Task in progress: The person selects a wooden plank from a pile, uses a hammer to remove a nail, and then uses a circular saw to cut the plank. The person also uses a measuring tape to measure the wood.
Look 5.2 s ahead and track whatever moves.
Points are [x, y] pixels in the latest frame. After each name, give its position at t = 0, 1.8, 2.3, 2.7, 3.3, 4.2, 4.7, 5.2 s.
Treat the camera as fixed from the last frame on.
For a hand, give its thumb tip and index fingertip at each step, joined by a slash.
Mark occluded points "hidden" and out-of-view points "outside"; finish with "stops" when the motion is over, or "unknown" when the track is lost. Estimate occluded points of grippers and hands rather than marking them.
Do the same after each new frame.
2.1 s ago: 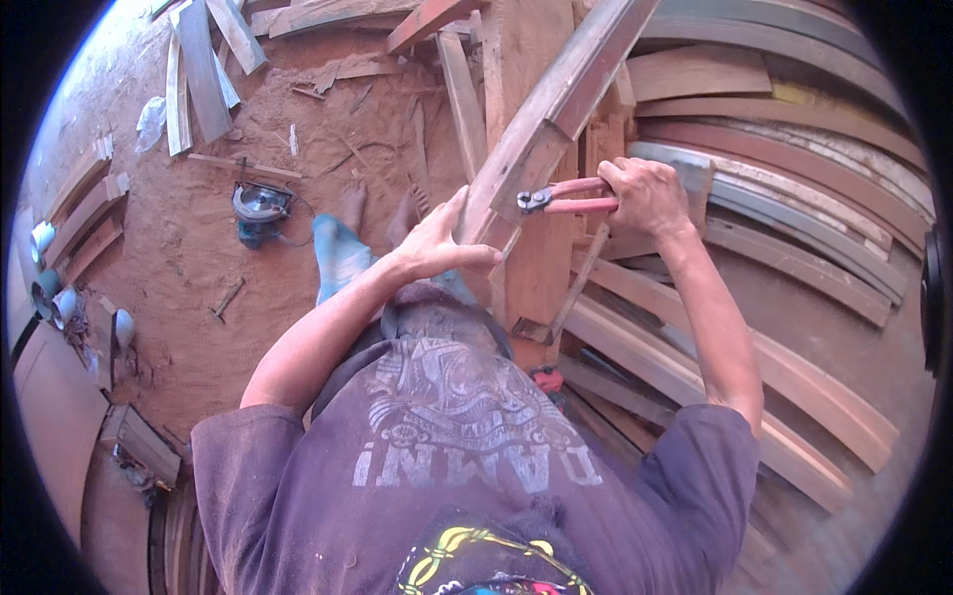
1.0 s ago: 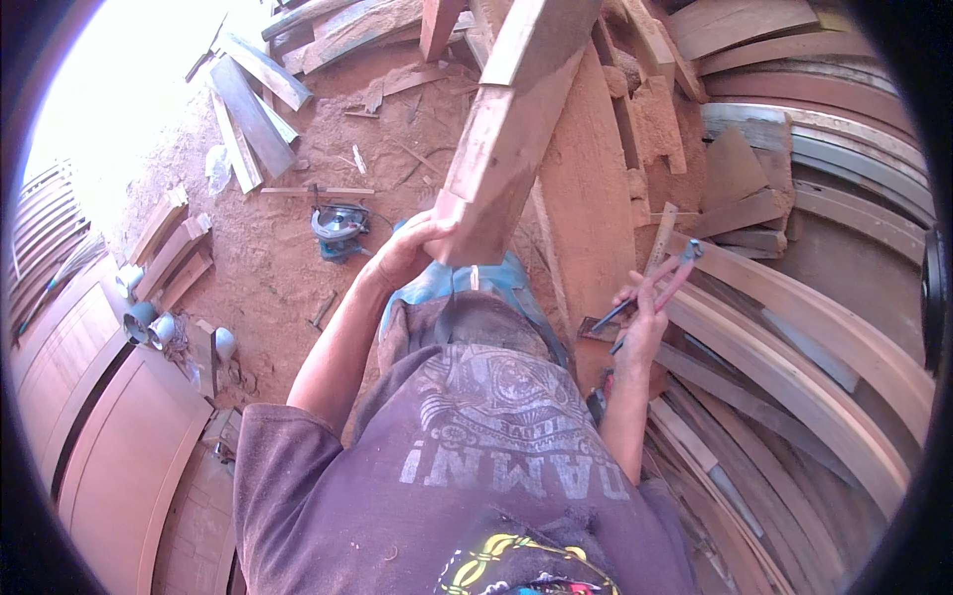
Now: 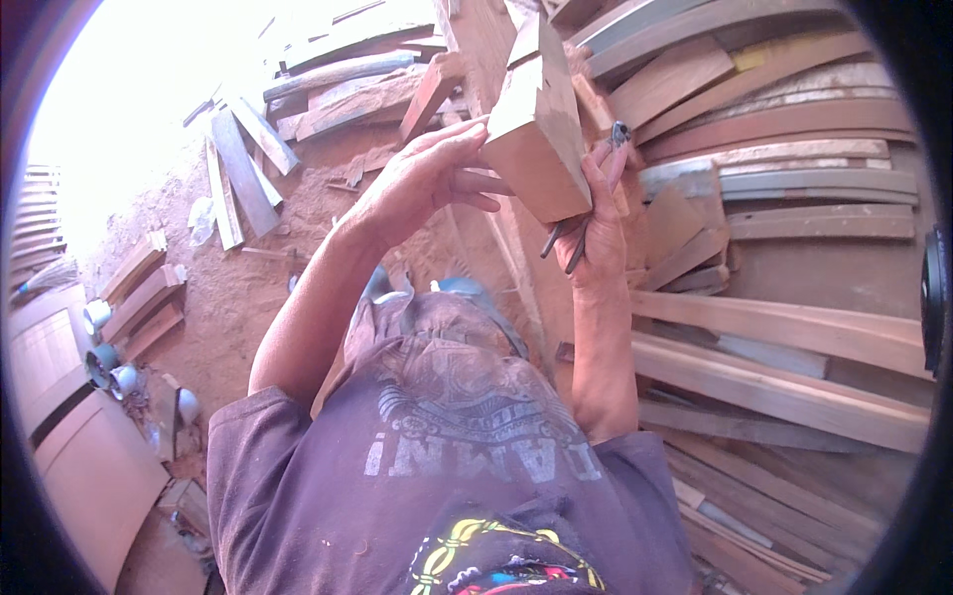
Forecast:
notched wooden plank: [536, 112] [468, 112] [478, 162] [516, 157] [523, 175] [542, 186] stops
red-handled pincers: [610, 164] [644, 473] hidden hidden hidden hidden hidden hidden
metal try square: [602, 305] [602, 305] [602, 305] [602, 305] [602, 305] [452, 313] [439, 270] [437, 263]
dark metal pliers: [564, 242] [615, 523] hidden hidden hidden hidden hidden hidden
left hand: [477, 127]/[504, 127] [435, 176]/[426, 181] [468, 268]/[443, 259] [508, 306]/[463, 257] [505, 323]/[476, 270] [430, 248]/[441, 250] [350, 212]/[360, 220] [346, 205]/[354, 214]
right hand: [592, 160]/[615, 142] [625, 457]/[620, 463] [577, 487]/[579, 494] [615, 502]/[619, 510] [536, 362]/[558, 333] [546, 296]/[578, 281] [534, 270]/[539, 260] [525, 274]/[533, 265]

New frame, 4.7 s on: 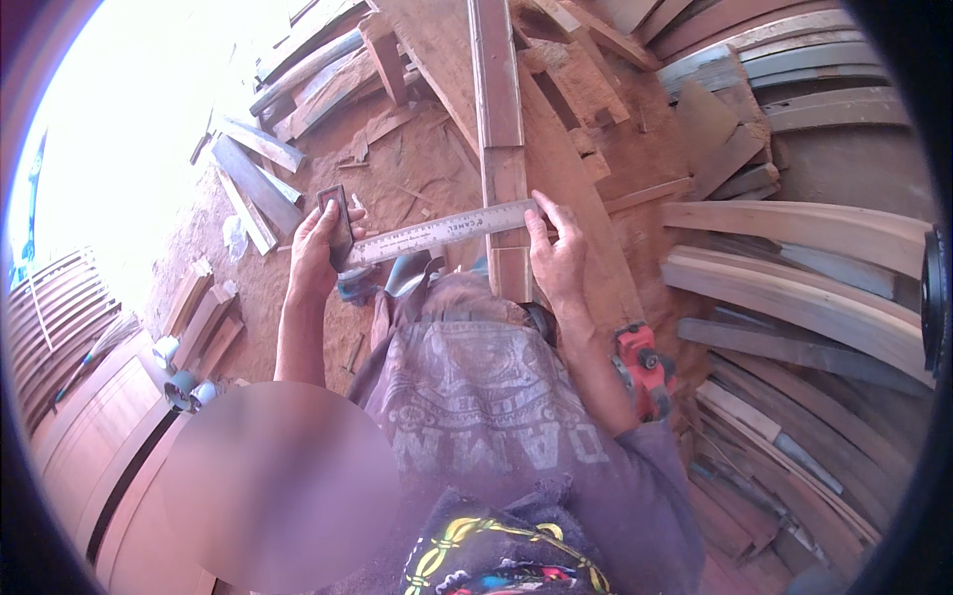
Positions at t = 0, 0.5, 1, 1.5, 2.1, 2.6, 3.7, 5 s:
notched wooden plank: [499, 119] [499, 119] [499, 119] [499, 119] [461, 124] [438, 135] [383, 158] [420, 167]
metal try square: [424, 235] [422, 228] [420, 226] [534, 260] hidden hidden hidden hidden
left hand: [330, 203]/[344, 206] [329, 196]/[342, 200] [336, 185]/[347, 191] [443, 190]/[448, 186] [453, 230]/[450, 217] [428, 215]/[464, 217] [434, 235]/[443, 224] [402, 223]/[463, 221]
right hand: [531, 209]/[537, 196] [520, 216]/[529, 204] [514, 220]/[529, 191] [545, 309]/[571, 293] [647, 432]/[650, 436] [648, 434]/[652, 433] [669, 355]/[666, 357] [415, 280]/[462, 200]

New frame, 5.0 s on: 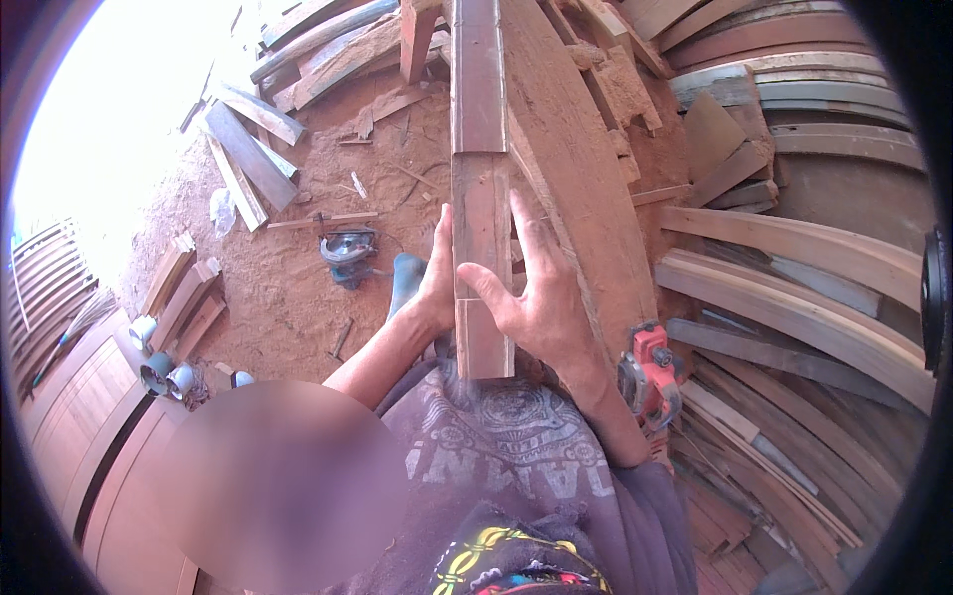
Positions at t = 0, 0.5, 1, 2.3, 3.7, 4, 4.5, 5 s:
notched wooden plank: [481, 149] [476, 136] [550, 139] [573, 143] outside [634, 45] [541, 81] [540, 65]
red electric planer: [651, 378] [651, 378] [651, 378] [651, 378] [654, 364] [656, 373] [678, 328] [641, 204]
left hand: [439, 207]/[498, 210] [445, 208]/[502, 224] [542, 276]/[522, 204] [521, 255]/[500, 226] [605, 52]/[606, 20] [614, 171]/[587, 100] [551, 219]/[502, 152] [561, 233]/[513, 165]
right hand: [467, 272]/[523, 191] [469, 309]/[525, 219] [583, 245]/[529, 239] [552, 252]/[551, 246] [659, 359]/[665, 356] [664, 375]/[643, 383] [681, 337]/[649, 339] [643, 201]/[629, 233]

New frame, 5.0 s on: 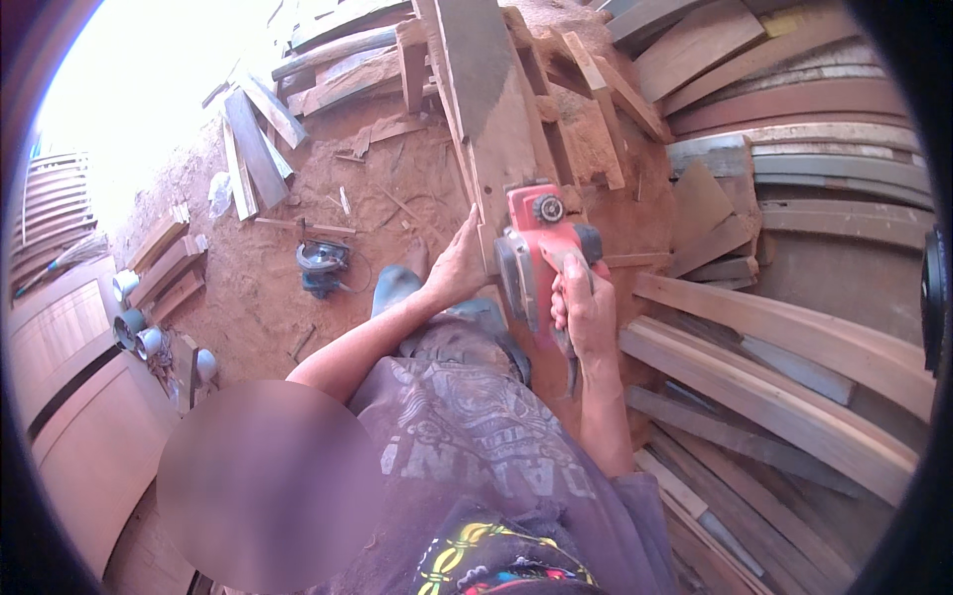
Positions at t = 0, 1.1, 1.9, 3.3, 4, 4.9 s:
notched wooden plank: [491, 112] [475, 110] [495, 134] [480, 143] [473, 124] [442, 126]
red electric planer: [545, 256] [453, 117] [561, 395] [569, 395] [502, 314] [502, 314]
left hand: [503, 280]/[468, 207] [378, 253]/[355, 236] [477, 252]/[474, 247] [499, 264]/[442, 228] [494, 284]/[438, 215] [452, 266]/[466, 230]
right hand: [570, 256]/[554, 288] [507, 79]/[489, 113] [579, 411]/[554, 420] [583, 408]/[571, 419] [467, 238]/[493, 219] [433, 251]/[486, 207]

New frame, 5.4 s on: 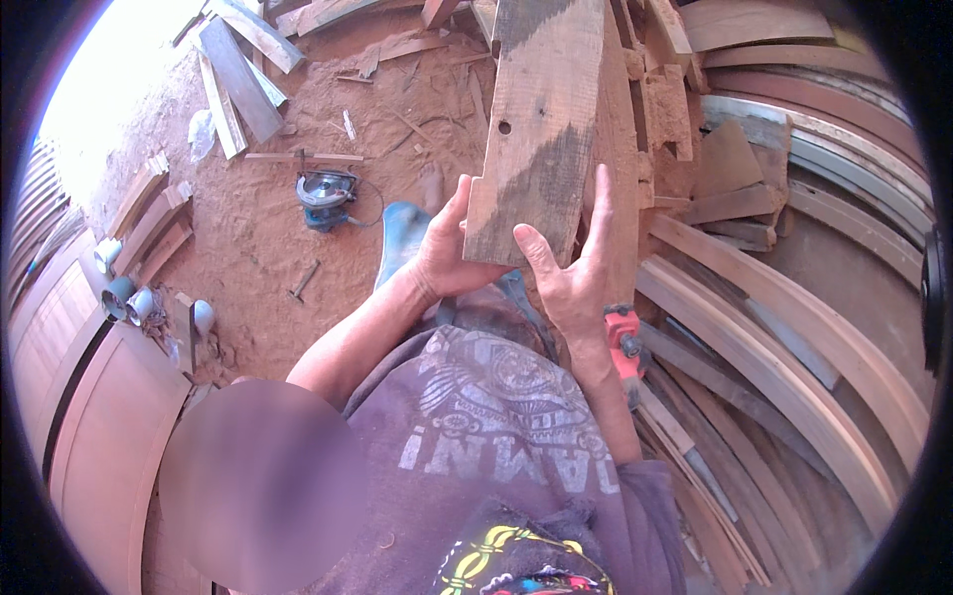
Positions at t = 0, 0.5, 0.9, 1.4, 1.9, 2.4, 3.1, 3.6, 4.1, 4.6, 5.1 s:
notched wooden plank: [542, 97] [561, 101] [561, 111] [559, 116] [565, 128] [573, 123] [606, 131] [580, 120] [555, 119] [560, 111] [566, 112]
left hand: [458, 169]/[530, 185] [492, 189]/[520, 194] [515, 108]/[520, 105] [505, 118]/[510, 109] [506, 163]/[525, 159] [540, 176]/[540, 150] [566, 193]/[563, 156] [537, 183]/[541, 147] [507, 187]/[521, 159] [519, 241]/[531, 186] [562, 283]/[516, 173]
right hand: [522, 227]/[590, 167] [550, 239]/[598, 184] [546, 257]/[595, 200] [545, 261]/[593, 206] [554, 260]/[594, 208] [608, 228]/[568, 210] [621, 247]/[558, 236] [610, 231]/[565, 213] [556, 231]/[578, 196] [573, 230]/[580, 198] [586, 218]/[527, 204]

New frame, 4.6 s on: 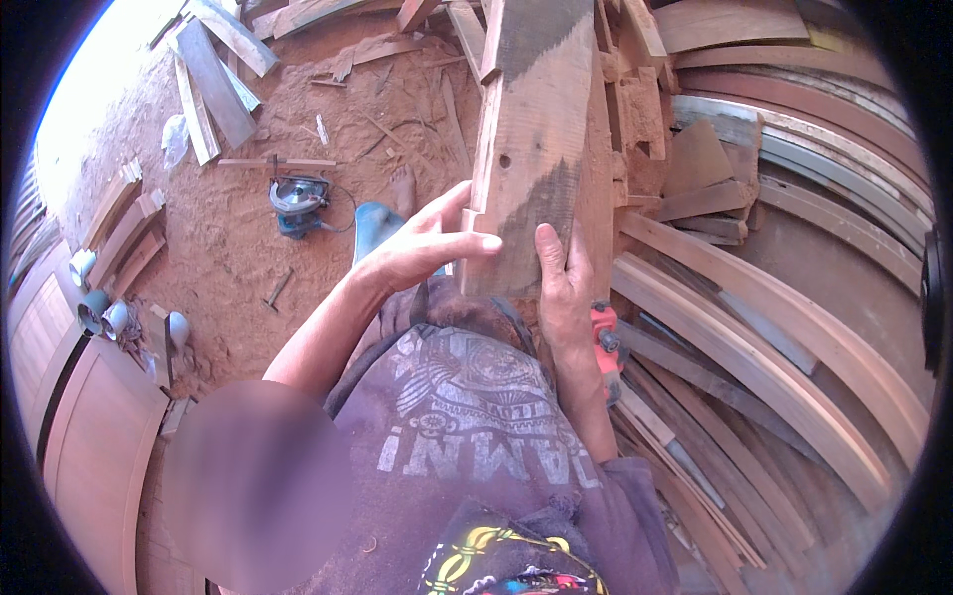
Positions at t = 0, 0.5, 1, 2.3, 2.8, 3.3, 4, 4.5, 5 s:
notched wooden plank: [535, 112] [540, 112] [544, 119] [550, 122] [521, 80] [440, 48] [593, 51] [515, 63] [520, 78]
left hand: [495, 239]/[505, 186] [538, 280]/[490, 173] [517, 291]/[493, 180] [529, 287]/[493, 190] [504, 242]/[477, 163] [404, 179]/[409, 172] [489, 32]/[549, 65] [480, 185]/[474, 155] [509, 208]/[483, 173]
right hand: [548, 227]/[553, 196] [559, 216]/[501, 204] [562, 214]/[498, 205] [522, 235]/[498, 220] [502, 247]/[485, 244] [500, 256]/[489, 250] [543, 217]/[631, 121] [489, 254]/[531, 200] [491, 254]/[553, 206]

